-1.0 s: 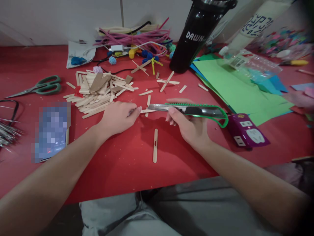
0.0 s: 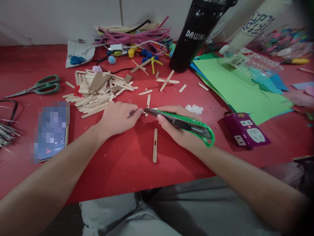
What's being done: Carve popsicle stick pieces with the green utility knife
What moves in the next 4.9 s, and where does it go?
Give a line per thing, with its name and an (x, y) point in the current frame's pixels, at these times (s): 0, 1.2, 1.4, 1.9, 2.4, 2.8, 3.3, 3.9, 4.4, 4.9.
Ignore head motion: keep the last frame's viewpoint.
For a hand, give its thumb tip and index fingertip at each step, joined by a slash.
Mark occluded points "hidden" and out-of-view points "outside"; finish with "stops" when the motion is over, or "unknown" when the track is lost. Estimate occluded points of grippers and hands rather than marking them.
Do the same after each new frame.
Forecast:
green utility knife: (185, 123) (183, 128) (186, 130) (184, 126) (182, 127) (182, 129) (182, 131) (183, 127) (181, 129) (186, 128)
right hand: (160, 117)/(158, 111) (160, 121)/(157, 119) (161, 120)/(158, 117) (160, 118)/(157, 113) (160, 120)/(155, 115) (160, 122)/(156, 117) (160, 124)/(155, 119) (160, 118)/(156, 113) (159, 122)/(155, 117) (161, 119)/(157, 116)

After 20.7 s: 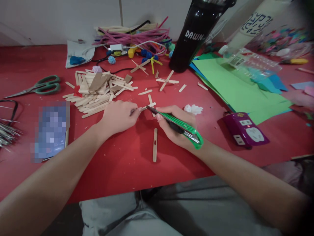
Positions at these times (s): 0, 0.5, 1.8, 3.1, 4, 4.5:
green utility knife: (179, 124) (179, 122) (182, 120) (184, 117) (186, 115) (188, 116)
right hand: (160, 118)/(158, 113) (160, 116)/(157, 110) (159, 119)/(155, 115) (162, 115)/(156, 113) (163, 113)/(160, 113) (165, 114)/(161, 113)

